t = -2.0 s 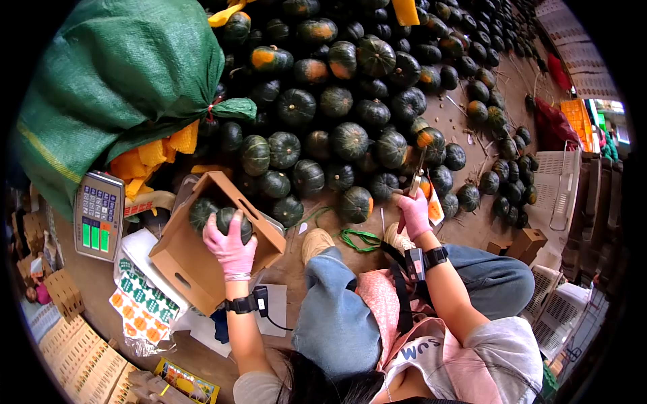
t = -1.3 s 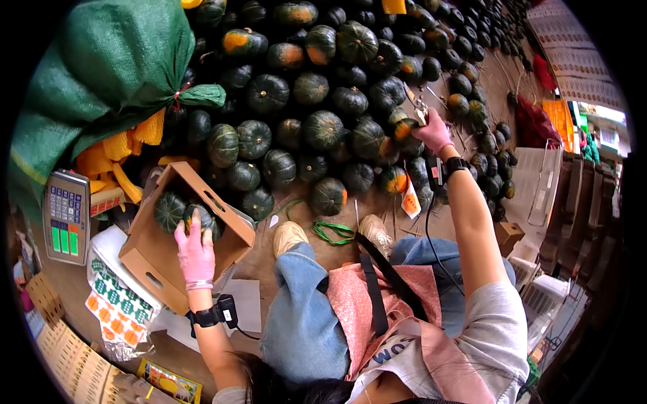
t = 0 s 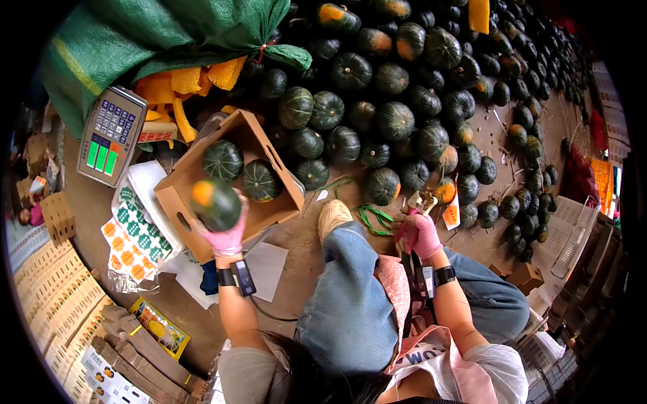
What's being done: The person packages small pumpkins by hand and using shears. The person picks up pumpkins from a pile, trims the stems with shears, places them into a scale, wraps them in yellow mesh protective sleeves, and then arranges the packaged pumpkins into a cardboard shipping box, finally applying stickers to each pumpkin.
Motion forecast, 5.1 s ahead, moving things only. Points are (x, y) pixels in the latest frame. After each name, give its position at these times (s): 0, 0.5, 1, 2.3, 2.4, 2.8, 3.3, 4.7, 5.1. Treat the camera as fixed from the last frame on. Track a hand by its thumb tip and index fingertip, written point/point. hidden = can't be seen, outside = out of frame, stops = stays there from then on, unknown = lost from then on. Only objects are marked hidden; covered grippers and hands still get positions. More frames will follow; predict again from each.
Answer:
red-handled pruning shears: (423, 205) (403, 193) (353, 126) (359, 176) (381, 166) (380, 188) (368, 186) hidden (318, 179)
green pumpkin with orange patch: (215, 204) (202, 183) (193, 180) (197, 188) stops
green pumpkin with yellow patch: (344, 144) (344, 144) (344, 144) (308, 208) (265, 215) (225, 220) (231, 213) (219, 215) (219, 215)
green pumpkin with yellowish stripes: (307, 142) (307, 142) (307, 142) (307, 142) (307, 142) (307, 142) (307, 142) (292, 195) (298, 201)
left hand: (188, 213)/(211, 183) (191, 189)/(187, 183) (228, 189)/(206, 169) (254, 201)/(294, 179) (212, 229)/(245, 181) (240, 220)/(210, 203) (243, 219)/(209, 188) (291, 209)/(271, 168) (295, 203)/(282, 176)
right hand: (407, 214)/(403, 214) (382, 209)/(381, 210) (343, 145)/(362, 132) (335, 207)/(339, 169) (356, 197)/(357, 170) (358, 210)/(367, 188) (371, 199)/(378, 176) (306, 208)/(292, 177) (304, 211)/(296, 188)

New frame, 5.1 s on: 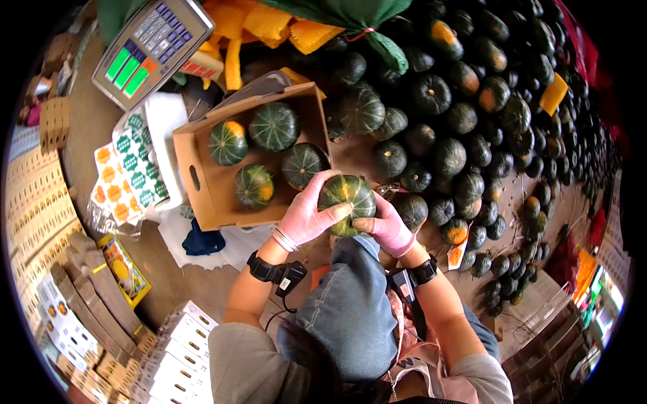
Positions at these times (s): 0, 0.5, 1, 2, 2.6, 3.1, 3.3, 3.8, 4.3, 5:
open cardboard box: (253, 159) (258, 157) (257, 176) (230, 219) (220, 201) (300, 165) (287, 169) (255, 179) (224, 189) (248, 165)
green pumpkin with yellowish stripes: (347, 204) (401, 232) (381, 192) (323, 183) (307, 185) (552, 305) outside hidden hidden hidden
left hand: (348, 207)/(340, 172) (237, 202)/(240, 201) (251, 231)/(266, 228) (202, 262)/(216, 247) (211, 240)/(225, 233) (403, 164)/(402, 174) (431, 197)/(427, 202) (371, 207)/(373, 209) (194, 247)/(209, 238) (389, 209)/(389, 189)
right hand: (356, 219)/(348, 190) (407, 237)/(407, 215) (408, 191)/(394, 171) (325, 204)/(308, 181) (318, 201)/(299, 168) (541, 338)/(567, 333) unknown

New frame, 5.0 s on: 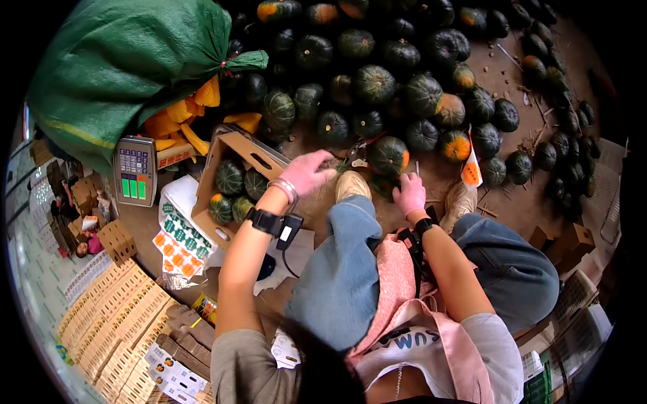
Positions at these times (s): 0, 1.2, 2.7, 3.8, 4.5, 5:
red-handled pruning shears: (356, 157) (337, 155) (266, 207) (279, 184) (275, 189) (272, 193)
open cardboard box: (238, 190) (238, 190) (238, 190) (272, 205) (288, 213) (266, 210)
light green ribbed pumpkin: (279, 109) (283, 103) (234, 202) (221, 165) stops
left hand: (331, 170)/(328, 152) (294, 110)/(261, 97) (196, 215)/(210, 188) (224, 228)/(228, 228) (224, 243)/(228, 241) (217, 221)/(214, 225)
right hand: (395, 188)/(398, 179) (360, 163)/(363, 160) (320, 219)/(317, 206) (321, 192)/(313, 173) unknown

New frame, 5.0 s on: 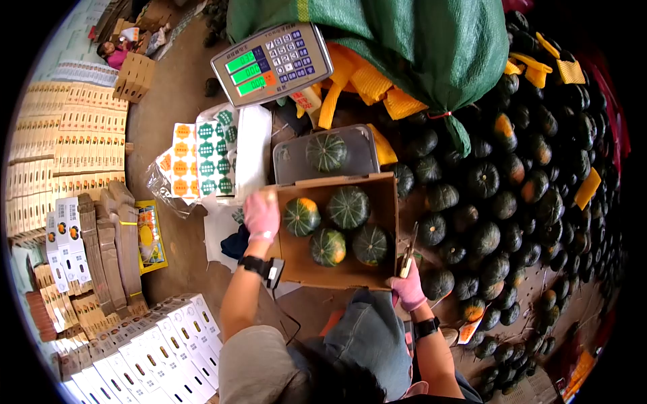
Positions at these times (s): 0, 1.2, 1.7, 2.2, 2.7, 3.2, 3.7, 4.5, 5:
red-handled pruning shears: (406, 263) (451, 264) (460, 288) (403, 270) (449, 296) (465, 333) (470, 342) (475, 337) (466, 331)
open cardboard box: (332, 234) (330, 204) stops
light green ribbed pumpkin: (327, 153) (299, 234) (297, 240) stops
round dark green pumpkin: (483, 180) (483, 180) (483, 180) (483, 180) (483, 180) (483, 180) (488, 178) (488, 192) (370, 177)
left hand: (275, 192)/(264, 189) (311, 243)/(294, 207) (294, 214)/(264, 189) (303, 218)/(286, 201) (335, 185)/(336, 182) (437, 177)/(433, 155) (494, 201)/(491, 158) (486, 161)/(497, 177) (379, 179)/(378, 154)
right hand: (388, 278)/(396, 257) (432, 268)/(433, 269) (452, 293)/(438, 284) (387, 286)/(402, 247) (430, 317)/(426, 288) (451, 372)/(435, 304) (451, 356)/(445, 343) (457, 358)/(452, 328) (441, 357)/(438, 335)

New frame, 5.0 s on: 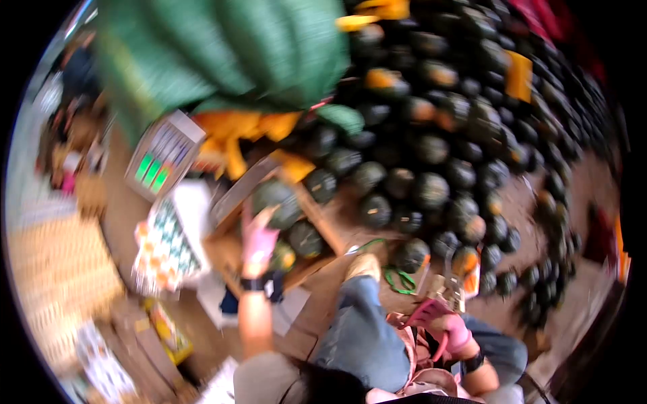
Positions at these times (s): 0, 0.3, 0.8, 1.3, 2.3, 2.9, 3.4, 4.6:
red-handled pruning shears: (448, 293) (506, 278) (527, 277) (512, 254) (512, 209) (468, 395) outside (401, 294)
green pumpkin with orange patch: (250, 228) (250, 228) (250, 228) (250, 228) (250, 228) hidden hidden (249, 252)
round dark green pumpkin: (275, 204) (358, 175) (391, 146) (391, 146) (391, 146) hidden hidden hidden
green ribbed pumpkin with stem: (483, 121) (483, 121) (483, 121) (483, 121) (444, 210) (382, 318) (371, 371) (256, 223)
left hand: (279, 202)/(272, 182) (363, 185)/(351, 151) (465, 226)/(462, 216) (487, 299)/(494, 281) (435, 181)/(466, 186) outside/(457, 391) outside (249, 255)/(232, 236)
right hand: (432, 329)/(419, 309) (473, 310)/(471, 307) (510, 305)/(499, 276) (495, 259)/(496, 247) (493, 223)/(497, 216) (488, 384)/(512, 389) outside (384, 295)/(390, 304)

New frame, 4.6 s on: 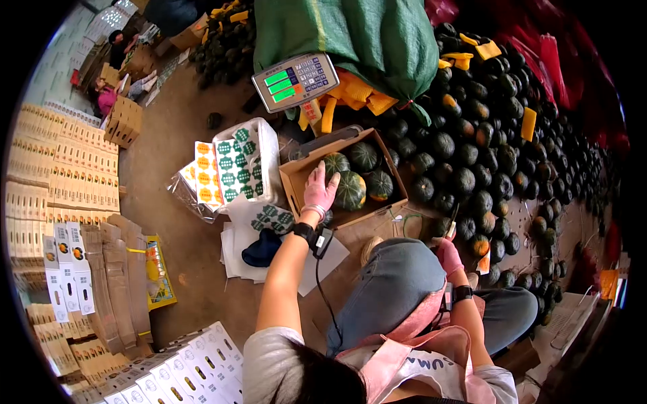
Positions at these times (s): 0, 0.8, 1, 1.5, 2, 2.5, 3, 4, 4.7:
red-handled pruning shears: (450, 230) (448, 174) (447, 169) (447, 169) (473, 171) stops
green pumpkin with orange patch: (321, 189) (338, 185) (338, 180) (311, 185) (307, 186) stops
yellow mesh sleeve: hidden hidden hidden hidden hidden hidden (378, 103) (381, 172) (387, 197)
left hand: (340, 176)/(324, 162) (363, 202)/(354, 170) (347, 188)/(331, 163) (325, 191)/(312, 165) (317, 193)/(320, 179) (363, 191)/(351, 175) (355, 179)/(347, 171) (369, 180)/(369, 174) (382, 193)/(376, 188)
right hand: (435, 234)/(439, 242) (435, 183)/(451, 186) (432, 176)/(455, 179) (433, 175)/(454, 180) (457, 172)/(478, 184) (410, 140)/(414, 121) (387, 117)/(386, 113) (388, 177)/(387, 156) (380, 195)/(382, 192)

